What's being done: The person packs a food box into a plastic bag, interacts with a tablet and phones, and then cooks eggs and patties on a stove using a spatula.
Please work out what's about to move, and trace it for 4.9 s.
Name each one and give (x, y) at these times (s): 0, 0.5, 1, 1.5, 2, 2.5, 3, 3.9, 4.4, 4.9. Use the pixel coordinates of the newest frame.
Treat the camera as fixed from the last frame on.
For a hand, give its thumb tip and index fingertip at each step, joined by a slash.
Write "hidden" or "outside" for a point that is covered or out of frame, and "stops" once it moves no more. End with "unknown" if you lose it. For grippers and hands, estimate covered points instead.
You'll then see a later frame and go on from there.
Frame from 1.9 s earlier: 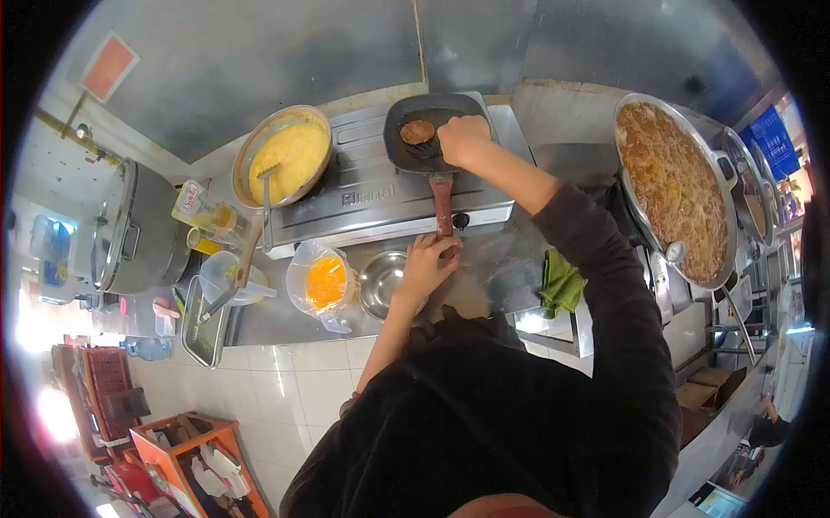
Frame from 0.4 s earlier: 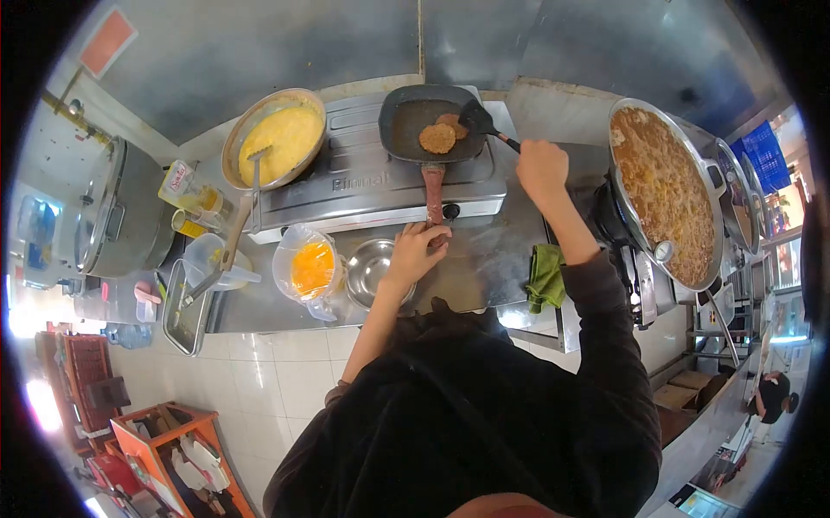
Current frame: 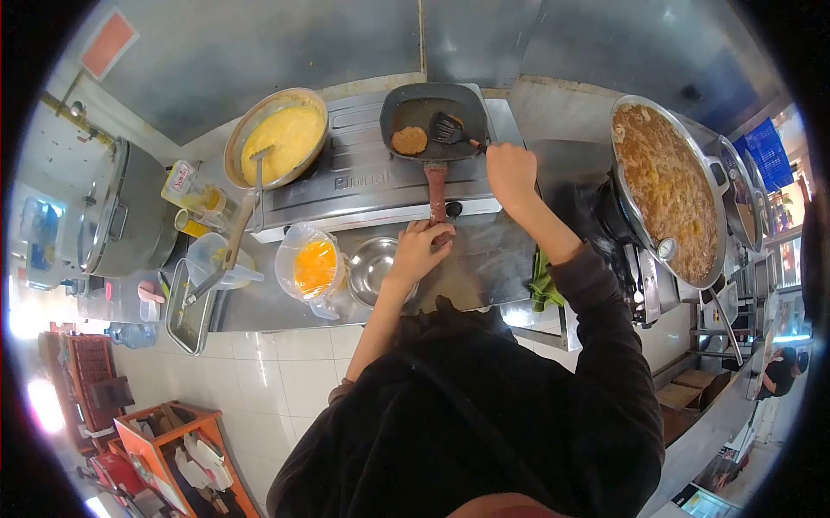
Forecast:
black slotted spatula: (462, 136) (439, 136) (440, 122) (441, 131) (443, 140) (437, 128) (420, 125) (432, 132) (436, 93) (438, 115)
square black frying pan with wooden handle: (434, 127) (435, 125) (436, 123) (468, 126) (467, 129) (455, 126) (427, 123) (419, 125) stops
left hand: (448, 243)/(450, 231) (449, 243)/(451, 231) (449, 243)/(451, 231) (453, 252)/(460, 232) (452, 246)/(449, 218) (429, 211)/(439, 224) stops
right hand: (495, 155)/(498, 160) (477, 158)/(481, 158) (467, 137)/(471, 135) (443, 144)/(444, 138) (462, 175)/(462, 168) (436, 164)/(439, 160) (445, 131)/(447, 133) (476, 127)/(475, 126) (483, 109)/(482, 101) (499, 130)/(483, 111)

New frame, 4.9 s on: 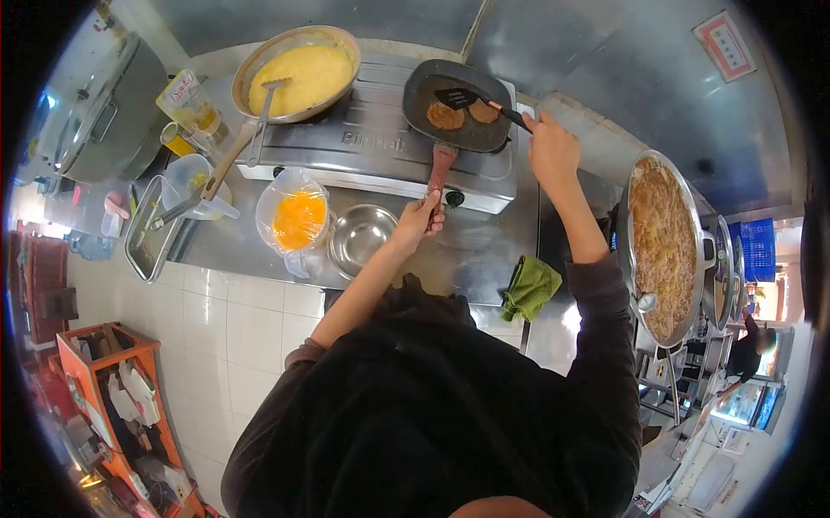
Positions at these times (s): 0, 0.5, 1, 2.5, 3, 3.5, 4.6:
black slotted spatula: (482, 104) (487, 102) (480, 110) (478, 128) (458, 118) (459, 103) (458, 111)
right hand: (537, 141)/(529, 118) (536, 142)/(529, 119) (534, 147)/(528, 125) (517, 158)/(521, 148) (494, 134)/(501, 130) (494, 108)/(492, 107) (484, 107)/(482, 107)

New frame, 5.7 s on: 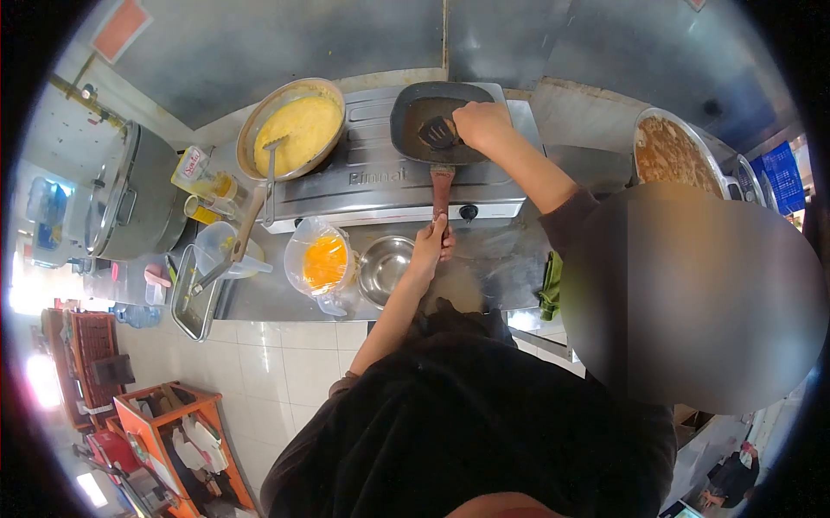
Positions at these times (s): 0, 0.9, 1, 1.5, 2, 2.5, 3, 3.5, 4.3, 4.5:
black slotted spatula: (441, 132) (479, 142) (478, 143) (467, 143) (474, 149) (465, 146) (439, 154) (455, 136) (433, 149) (432, 147)
round brown patty: (427, 133) (427, 133) (427, 133) (427, 133) (427, 133) (427, 133) (427, 133) (427, 133) (407, 150) (409, 149)
square black frying pan with wooden handle: (442, 127) (487, 135) (490, 138) (481, 137) (518, 161) (480, 138) (448, 128) (440, 133) stops
left hand: (444, 215)/(449, 232) (445, 223)/(442, 234) (450, 228)/(447, 235) (432, 226)/(432, 235) (463, 282)/(470, 271) (440, 236)/(444, 238) (426, 212)/(432, 235) (427, 215)/(433, 236) unknown
right hand: (467, 127)/(468, 127) (455, 166)/(455, 165) (455, 166)/(453, 165) (440, 172)/(435, 168) (451, 178)/(446, 175) (444, 178)/(441, 174) (454, 190)/(454, 190) (480, 147)/(491, 141) (474, 154)/(480, 142) (470, 144)/(470, 139)

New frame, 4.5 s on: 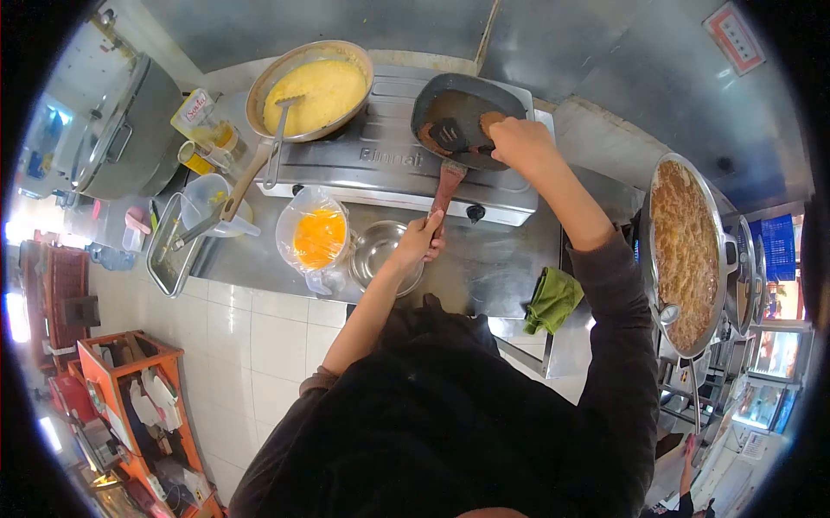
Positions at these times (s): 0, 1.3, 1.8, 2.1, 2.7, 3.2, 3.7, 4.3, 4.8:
black slotted spatula: (463, 141) (515, 126) (502, 122) hidden hidden hidden hidden hidden (514, 129)
round brown patty: (436, 137) (438, 117) stops
square black frying pan with wooden handle: (468, 124) (468, 122) (477, 120) (490, 125) (489, 132) (496, 135) (499, 139) (498, 138) (483, 126)
right hand: (503, 147)/(504, 142) (544, 141)/(551, 139) (523, 134)/(523, 133) (512, 115)/(516, 118) (507, 120)/(503, 116) (512, 146)/(506, 138) (524, 162)/(521, 154) (510, 176)/(516, 169) (515, 165)/(522, 160)

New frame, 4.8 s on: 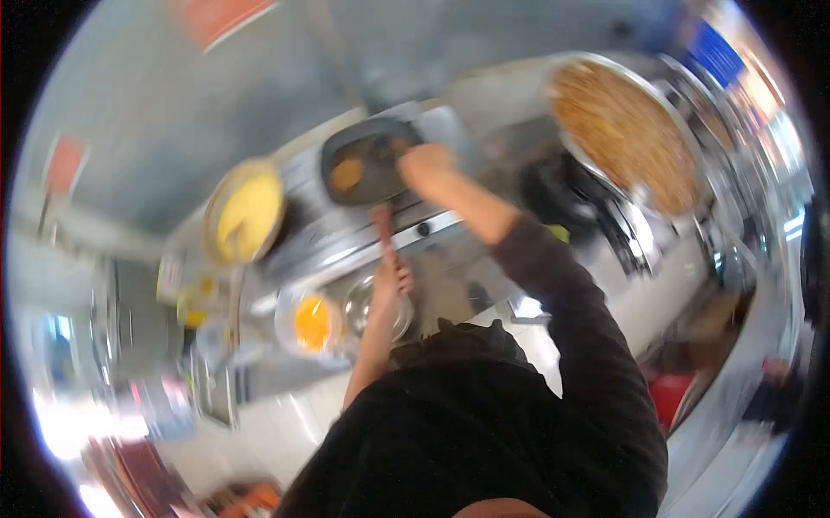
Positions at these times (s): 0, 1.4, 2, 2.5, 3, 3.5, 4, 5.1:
black slotted spatula: (389, 150) (367, 152) (368, 151) (382, 155) (373, 152) (361, 156) (362, 157) (378, 163)
square black frying pan with wooden handle: (370, 164) (354, 174) stops
right hand: (408, 177)/(414, 169) (391, 140)/(395, 142) (396, 137)/(397, 136) (408, 151)/(411, 146) (403, 145)/(403, 142) (403, 149)/(396, 149) (403, 153)/(398, 152) (396, 155)/(400, 154)

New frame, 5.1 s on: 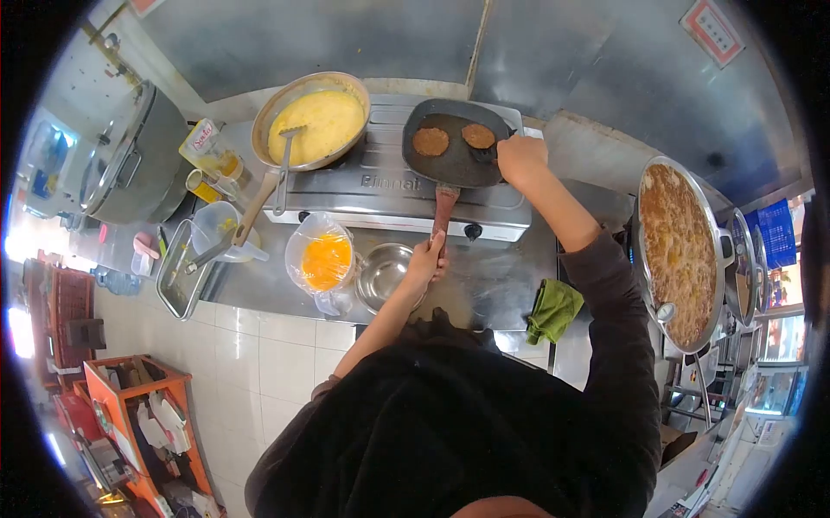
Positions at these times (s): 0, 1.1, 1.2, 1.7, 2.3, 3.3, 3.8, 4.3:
black slotted spatula: (486, 154) (516, 175) (498, 181) (490, 145) (484, 135) (471, 158) (471, 183) (518, 189)
round brown patty: (431, 142) (431, 142) (431, 142) (431, 142) (431, 142) (431, 142) (438, 148) (479, 169)
right hand: (509, 158)/(510, 158) (540, 205)/(539, 209) (524, 208)/(529, 207) (522, 155)/(521, 152) (509, 148)/(514, 150) (503, 176)/(507, 169) (502, 214)/(508, 189) (548, 227)/(546, 219)

